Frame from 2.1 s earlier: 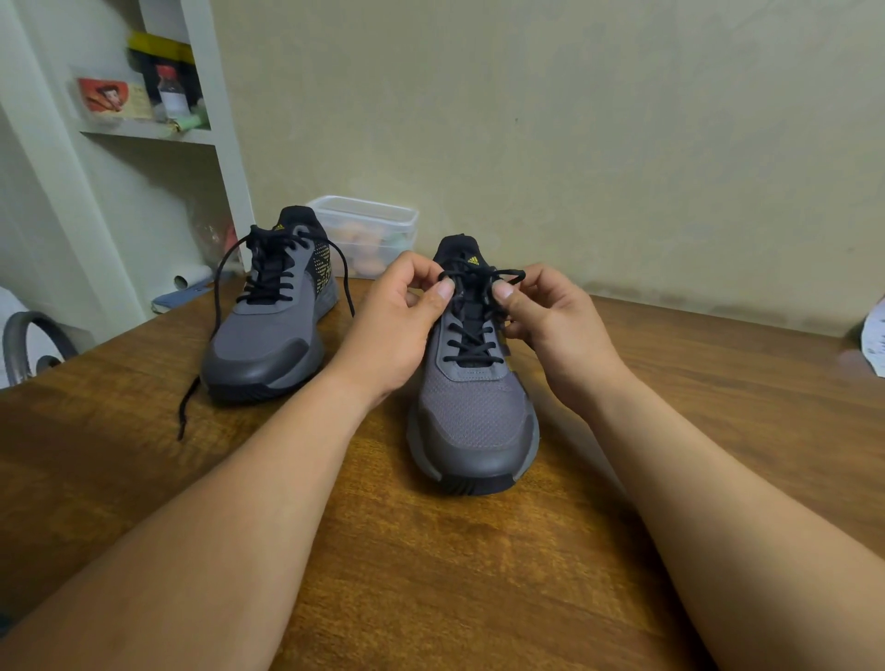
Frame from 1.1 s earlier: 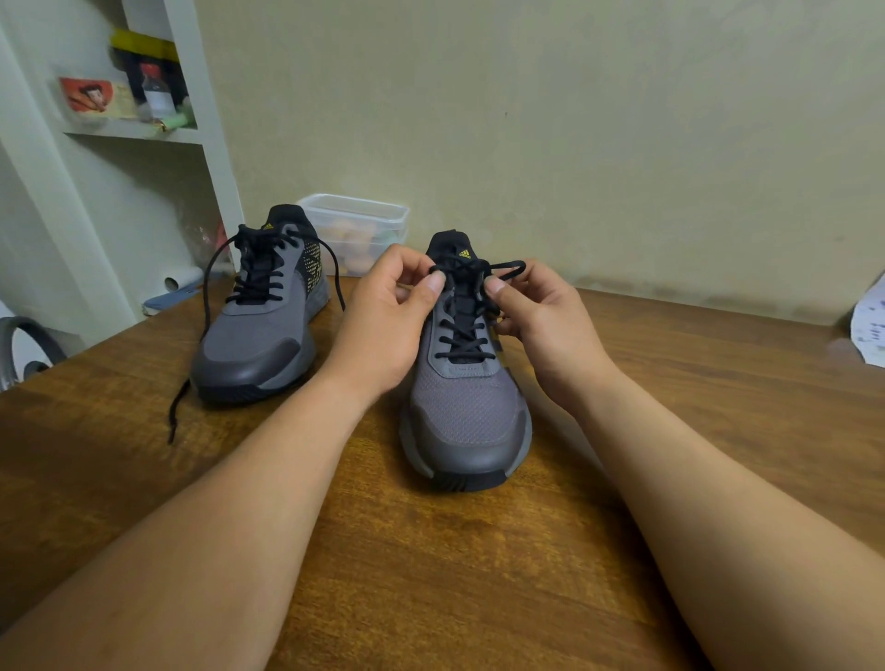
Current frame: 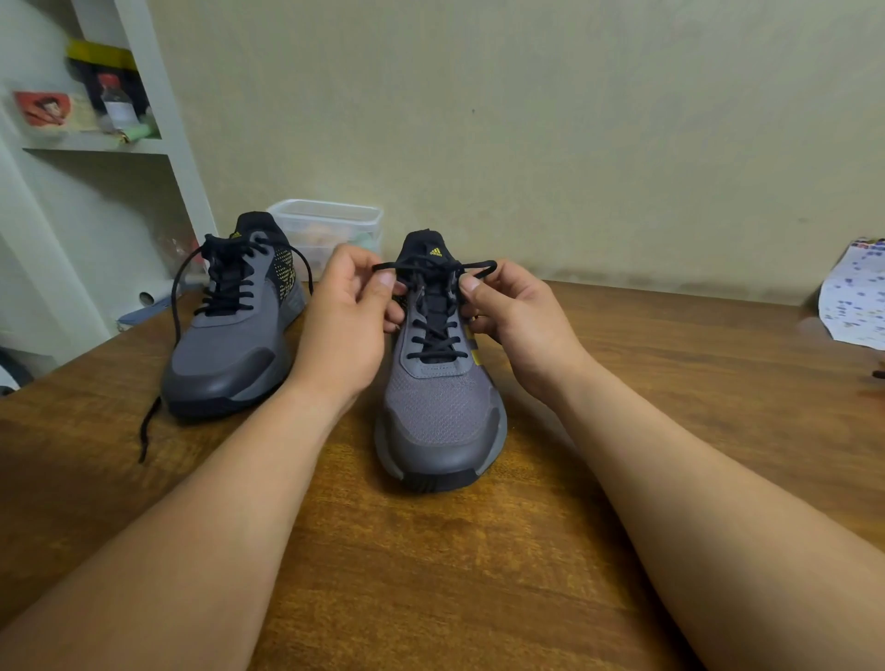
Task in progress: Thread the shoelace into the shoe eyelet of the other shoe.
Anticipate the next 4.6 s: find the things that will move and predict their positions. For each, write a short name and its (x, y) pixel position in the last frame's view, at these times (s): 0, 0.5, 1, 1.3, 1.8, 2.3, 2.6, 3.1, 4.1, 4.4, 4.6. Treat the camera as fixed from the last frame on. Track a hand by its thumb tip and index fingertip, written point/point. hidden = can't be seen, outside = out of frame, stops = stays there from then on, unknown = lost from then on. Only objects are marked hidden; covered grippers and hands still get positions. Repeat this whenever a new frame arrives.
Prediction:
left hand: (388, 273)/(391, 273) (390, 273)/(389, 280) (393, 271)/(395, 276) (383, 259)/(404, 294) (388, 284)/(397, 257) (405, 289)/(404, 267) (379, 269)/(383, 268) (375, 268)/(381, 274) (355, 257)/(393, 312) (404, 262)/(405, 248) (380, 249)/(388, 247)
right hand: (465, 285)/(464, 288) (465, 286)/(462, 288) (468, 283)/(464, 289) (496, 270)/(467, 284) (487, 272)/(472, 251) (463, 289)/(471, 281) (483, 264)/(482, 277) (489, 264)/(488, 279) (522, 241)/(482, 302) (463, 267)/(455, 258) (485, 257)/(482, 255)

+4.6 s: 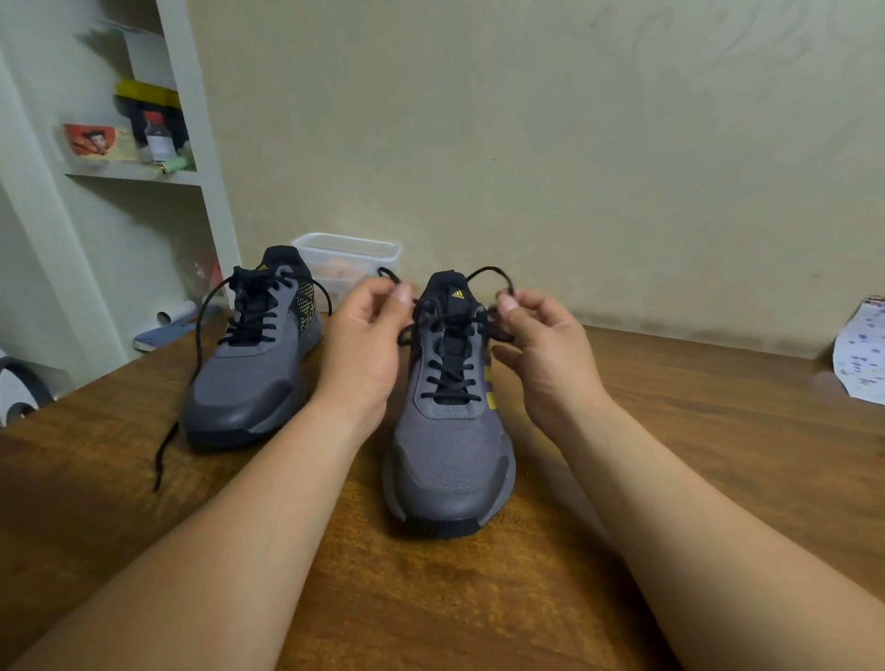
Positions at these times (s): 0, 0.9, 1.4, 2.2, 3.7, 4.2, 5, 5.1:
left hand: (402, 289)/(410, 288) (378, 298)/(397, 307) (452, 326)/(421, 330) (442, 320)/(424, 312) (444, 324)/(445, 324) (427, 320)/(424, 348) (448, 347)/(419, 348) (442, 347)/(417, 349)
right hand: (503, 302)/(501, 299) (520, 304)/(504, 316) (465, 312)/(481, 316) (473, 325)/(471, 317) (464, 319)/(470, 340) (479, 328)/(485, 361) (473, 357)/(492, 376) (475, 358)/(495, 374)

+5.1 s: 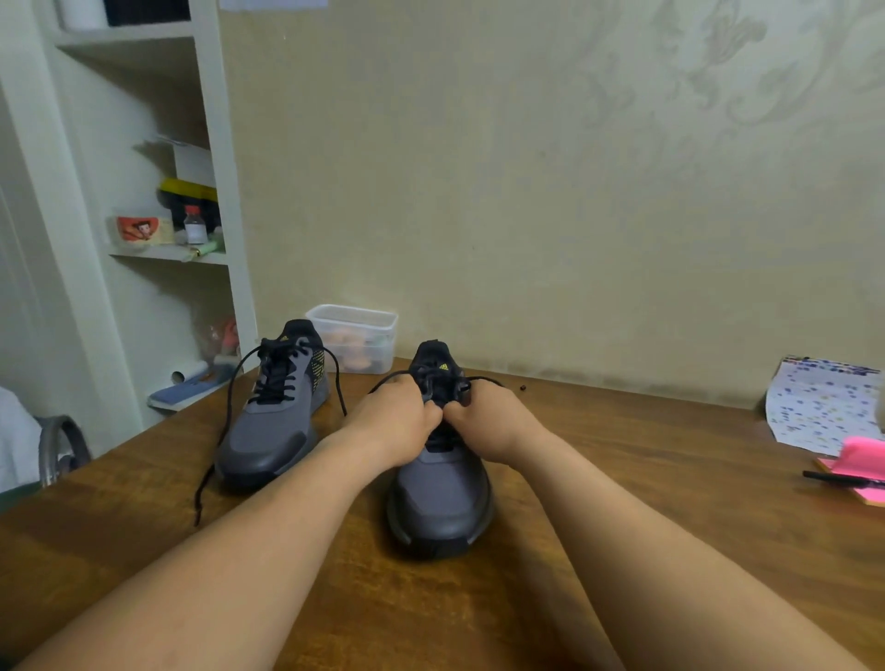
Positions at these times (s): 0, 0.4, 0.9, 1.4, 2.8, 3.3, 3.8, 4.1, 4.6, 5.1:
gray sneaker: (440, 457) (439, 456) (440, 454) (440, 455) (440, 456) (442, 456) (442, 454) (443, 457) (443, 455) (447, 416)
left hand: (430, 402)/(410, 404) (440, 398)/(417, 414) (431, 391)/(415, 415) (434, 414)/(413, 440) (422, 407)/(411, 432) (435, 425)/(419, 444) (432, 394)/(413, 375) (426, 401)/(411, 376) (435, 428)/(423, 401) (440, 400)/(432, 389)
right hand: (456, 411)/(470, 424) (454, 404)/(466, 427) (457, 397)/(457, 420) (443, 406)/(445, 419) (459, 409)/(461, 433) (449, 419)/(459, 448) (446, 395)/(456, 385) (459, 401)/(462, 396) (452, 403)/(468, 386) (464, 387)/(468, 394)

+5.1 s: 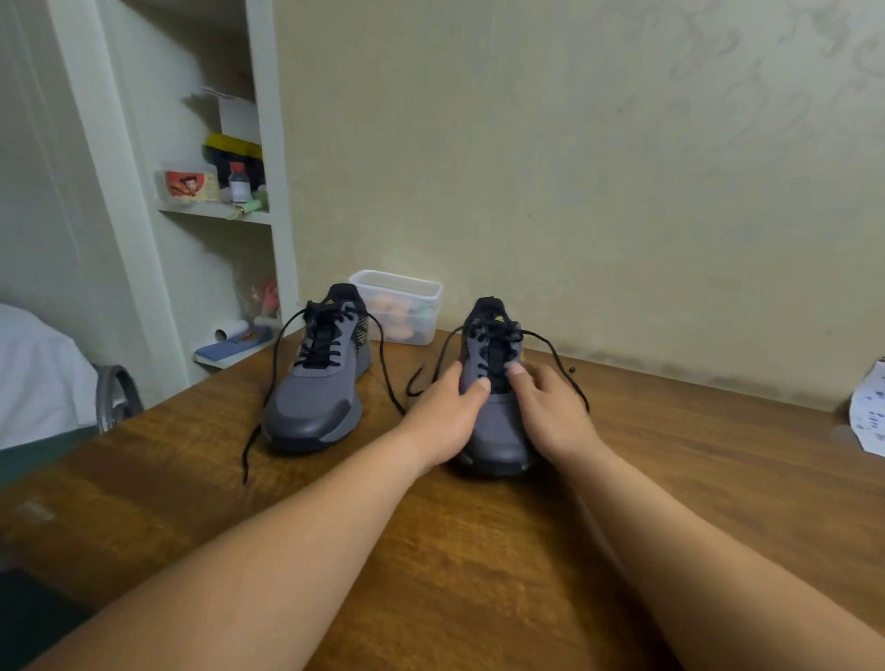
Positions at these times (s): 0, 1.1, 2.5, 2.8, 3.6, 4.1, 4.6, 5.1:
gray sneaker: (318, 374) (345, 437) (347, 432) stops
black shoelace: (321, 329) (351, 375) stops
left hand: (490, 377)/(479, 365) (312, 417)/(313, 421) (337, 402)/(343, 401) (340, 394)/(337, 399) (341, 399)/(350, 401) (328, 389)/(333, 395) stops
right hand: (515, 365)/(516, 373) (375, 407)/(382, 417) (373, 400)/(371, 398) (371, 394)/(369, 402) (363, 394)/(365, 398) (368, 381)/(372, 395) (369, 383)/(372, 406) (377, 376)/(371, 398)

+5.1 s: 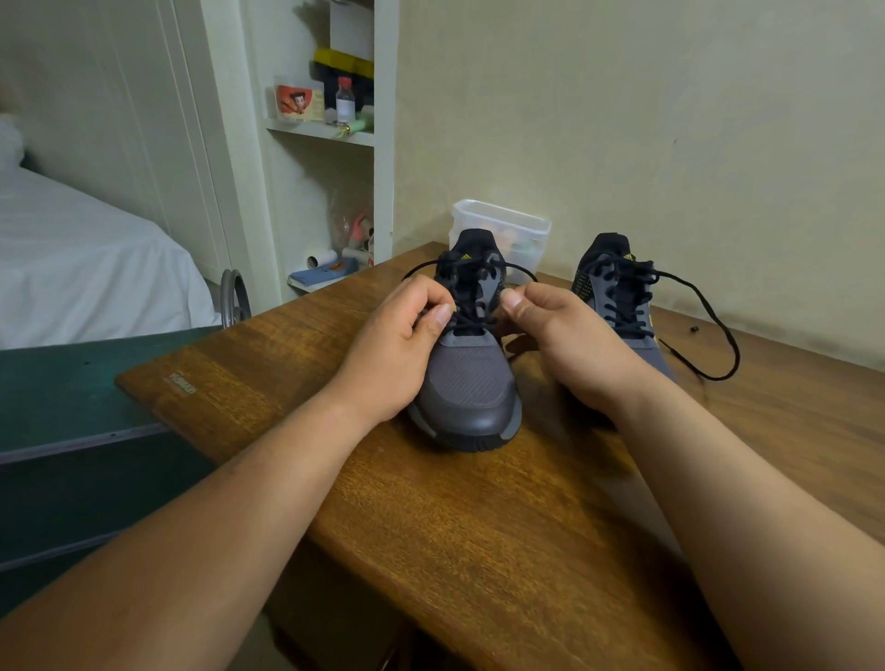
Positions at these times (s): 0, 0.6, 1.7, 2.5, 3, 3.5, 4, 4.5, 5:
left hand: (447, 307)/(454, 315) (450, 313)/(454, 318) (458, 304)/(464, 303) (453, 298)/(456, 298) (455, 301)/(453, 306) (458, 302)/(462, 302) (460, 318)/(462, 309) (466, 308)/(464, 308) (445, 297)/(452, 309)
right hand: (501, 298)/(490, 323) (487, 301)/(487, 326) (495, 308)/(494, 304) (494, 302)/(499, 310) (491, 302)/(500, 310) (487, 301)/(496, 308) (489, 318)/(494, 318) (489, 304)/(497, 315) (506, 288)/(503, 324)

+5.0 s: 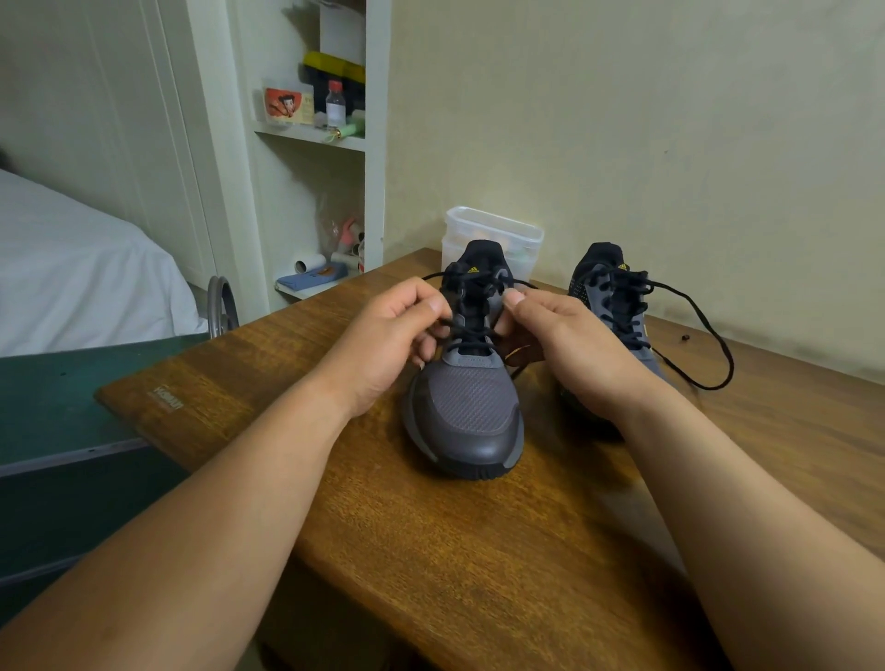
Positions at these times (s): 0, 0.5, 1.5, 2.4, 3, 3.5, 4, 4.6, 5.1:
left hand: (442, 308)/(450, 320) (454, 303)/(451, 312) (459, 298)/(450, 313) (454, 298)/(451, 307) (453, 295)/(458, 301) (449, 292)/(452, 300) (457, 302)/(460, 305) (447, 295)/(452, 303) (451, 302)/(456, 305)
right hand: (505, 299)/(501, 335) (502, 306)/(501, 314) (493, 308)/(506, 330) (486, 297)/(486, 311) (495, 292)/(495, 309) (497, 290)/(501, 303) (495, 304)/(494, 314) (496, 305)/(495, 316) (507, 293)/(505, 303)

